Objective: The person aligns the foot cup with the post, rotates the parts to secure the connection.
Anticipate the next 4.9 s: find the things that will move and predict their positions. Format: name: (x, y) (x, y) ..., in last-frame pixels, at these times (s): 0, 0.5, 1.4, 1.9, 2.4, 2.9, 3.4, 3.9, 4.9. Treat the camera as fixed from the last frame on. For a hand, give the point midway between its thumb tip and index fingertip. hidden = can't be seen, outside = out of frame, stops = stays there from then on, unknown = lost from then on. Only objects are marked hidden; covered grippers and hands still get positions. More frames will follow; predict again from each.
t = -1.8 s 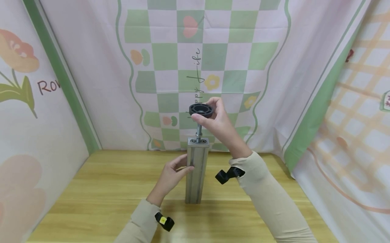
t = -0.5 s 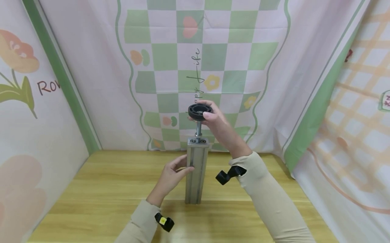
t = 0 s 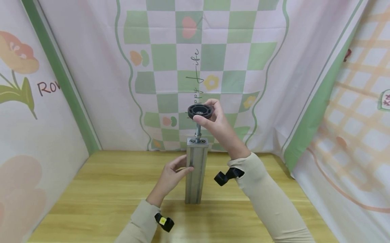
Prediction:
right hand: (207, 110) (211, 100) (206, 108) (207, 110) (205, 106) (209, 103) (207, 107) (208, 111) (209, 104)

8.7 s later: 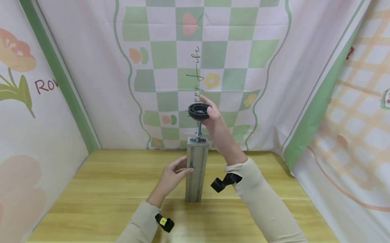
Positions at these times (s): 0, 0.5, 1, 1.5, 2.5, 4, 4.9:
right hand: (212, 101) (209, 105) (209, 109) (210, 110) (208, 109) (210, 107) (211, 111)

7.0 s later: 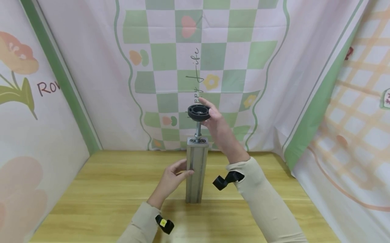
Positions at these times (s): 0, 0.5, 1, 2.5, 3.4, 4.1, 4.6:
right hand: (211, 103) (208, 108) (208, 110) (208, 107) (208, 111) (211, 104) (211, 104)

